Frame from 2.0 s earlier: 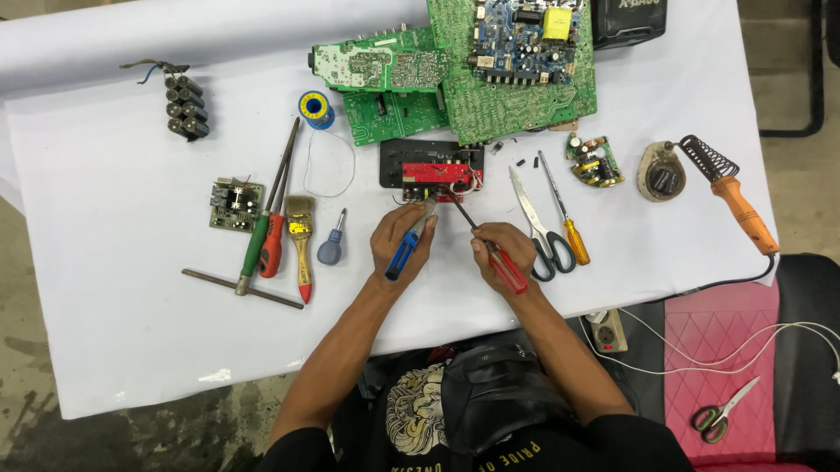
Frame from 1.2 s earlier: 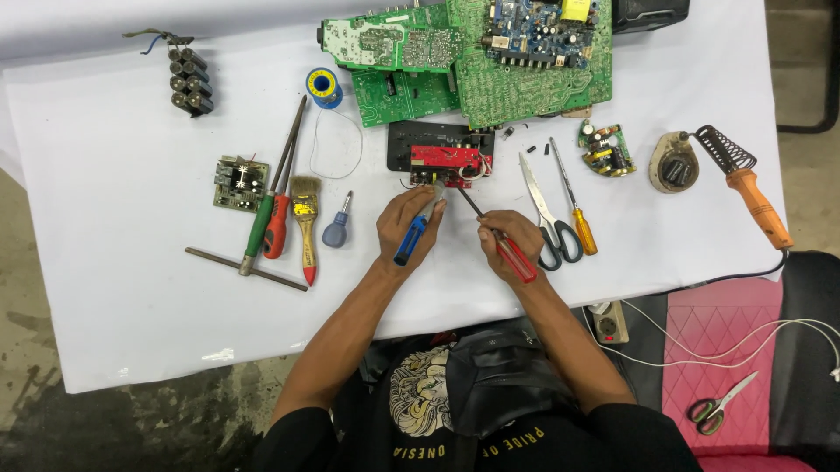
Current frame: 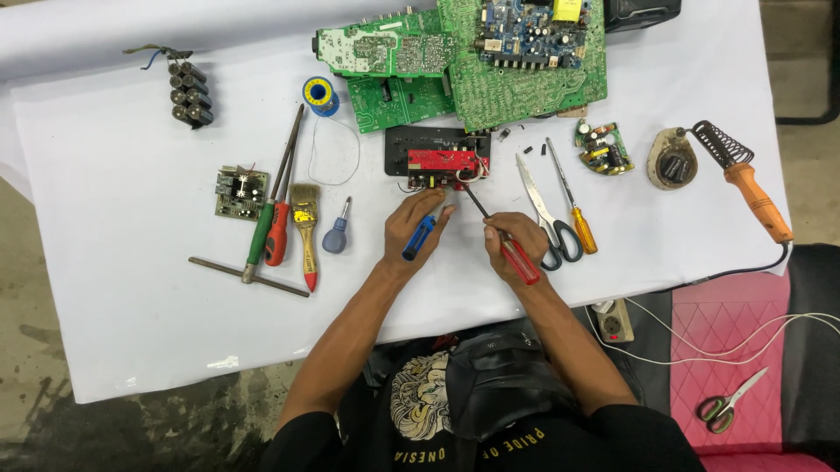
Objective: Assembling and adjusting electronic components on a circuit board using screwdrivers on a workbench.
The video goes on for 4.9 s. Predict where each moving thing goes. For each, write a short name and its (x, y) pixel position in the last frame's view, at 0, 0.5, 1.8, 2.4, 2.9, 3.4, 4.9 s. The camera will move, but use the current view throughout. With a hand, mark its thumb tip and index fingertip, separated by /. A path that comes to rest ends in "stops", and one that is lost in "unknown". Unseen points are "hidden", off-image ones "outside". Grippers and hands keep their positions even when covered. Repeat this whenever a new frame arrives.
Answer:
red-handled screwdriver: (503, 236) (501, 238) (486, 245) (496, 240) (494, 237) stops
right hand: (486, 225)/(487, 225) (485, 226)/(484, 226) (469, 240)/(473, 231) (476, 237)/(480, 228) (477, 231)/(479, 223) stops

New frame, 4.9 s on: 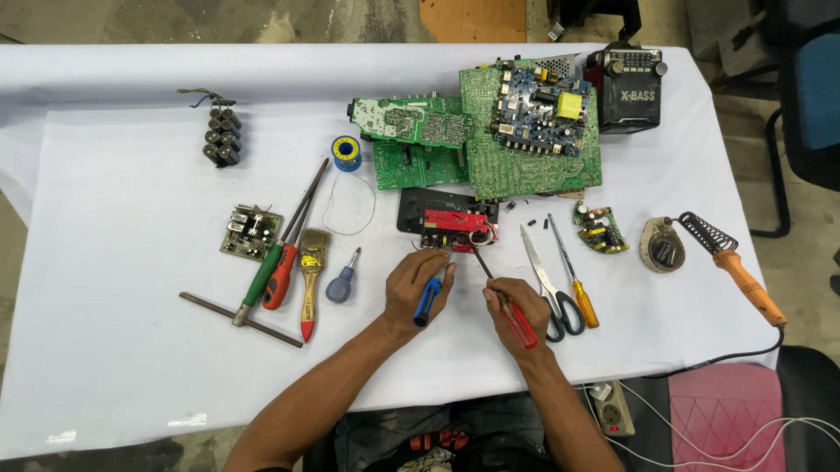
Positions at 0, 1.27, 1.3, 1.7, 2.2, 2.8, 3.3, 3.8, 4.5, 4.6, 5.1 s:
blue-handled screwdriver: (432, 290) (438, 287) (437, 286) (437, 286) (434, 284) (434, 287) (436, 289) (437, 290) (437, 289) (436, 289) (397, 285)
red-handled screwdriver: (504, 296) (502, 299) (502, 300) (505, 297) (501, 296) (495, 302) (498, 302) (500, 299) (505, 300) (504, 301) (547, 301)
left hand: (454, 265)/(450, 259) (457, 261)/(451, 256) (457, 261)/(451, 255) (457, 261)/(451, 255) (456, 261)/(449, 256) (452, 262)/(445, 258) (453, 263)/(447, 260) (457, 264)/(450, 258) (459, 264)/(452, 257) (460, 263)/(453, 257) (428, 256)/(419, 252)
right hand: (489, 287)/(489, 284) (488, 289)/(488, 286) (486, 291)/(487, 287) (490, 287)/(489, 283) (485, 288)/(487, 284) (479, 295)/(481, 291) (481, 292)/(482, 289) (483, 291)/(484, 287) (487, 290)/(489, 285) (485, 291)/(489, 287) (542, 289)/(534, 293)

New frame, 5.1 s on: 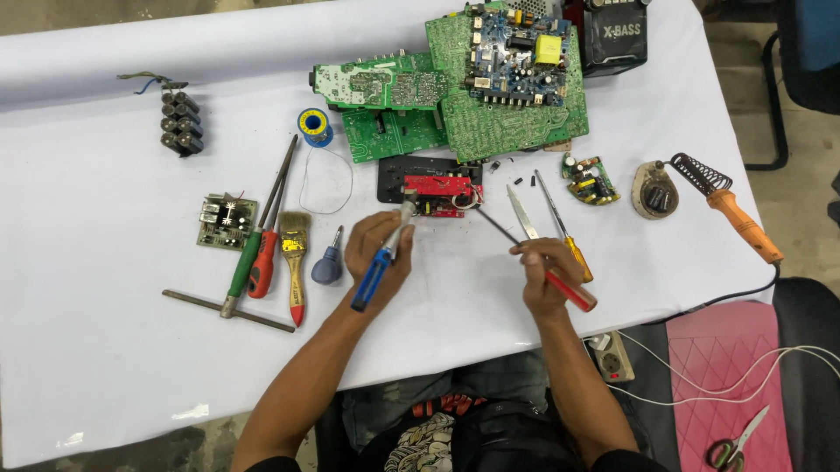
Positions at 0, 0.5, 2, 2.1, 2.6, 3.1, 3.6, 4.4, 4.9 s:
blue-handled screwdriver: (382, 260) (367, 224) (363, 217) (360, 214) (362, 185) (358, 193) (364, 191) (352, 181) (354, 173)
red-handled screwdriver: (537, 260) (531, 224) (529, 223) (538, 222) (535, 167) (540, 185) (508, 184) (507, 175) (508, 173)
left hand: (410, 226)/(401, 223) (391, 200)/(382, 198) (393, 195)/(385, 186) (392, 195)/(383, 185) (400, 169)/(392, 160) (388, 170)/(379, 167) (398, 174)/(387, 169) (391, 169)/(371, 164) (391, 169)/(384, 164)
right hand: (531, 249)/(523, 254) (521, 204)/(515, 214) (519, 207)/(515, 214) (532, 208)/(526, 212) (527, 150)/(521, 164) (532, 166)/(522, 181) (494, 169)/(490, 179) (500, 173)/(494, 160) (506, 170)/(491, 162)

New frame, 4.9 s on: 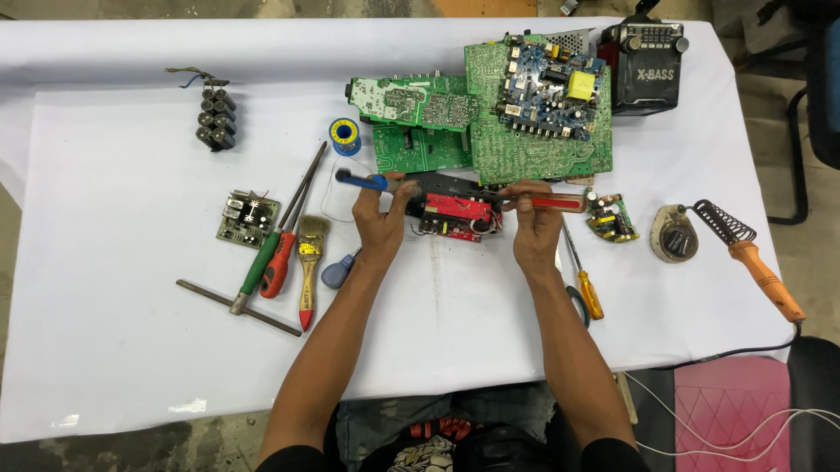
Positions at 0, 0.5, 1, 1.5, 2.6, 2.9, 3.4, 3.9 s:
blue-handled screwdriver: (375, 184) (386, 193) (390, 187) (394, 184) (388, 181) (396, 192) stops
left hand: (412, 183)/(405, 178) (415, 185)/(401, 158) (424, 187)/(411, 173) (423, 188)/(415, 178) (419, 187)/(414, 181) (424, 194)/(420, 185) (424, 190)/(414, 180) (425, 191)/(416, 180)
right hand: (526, 196)/(512, 186) (512, 199)/(510, 185) (517, 200)/(516, 181) (528, 203)/(525, 186) (516, 200)/(511, 187) (519, 198)/(514, 186) (510, 201)/(508, 184) (504, 199)/(503, 187)

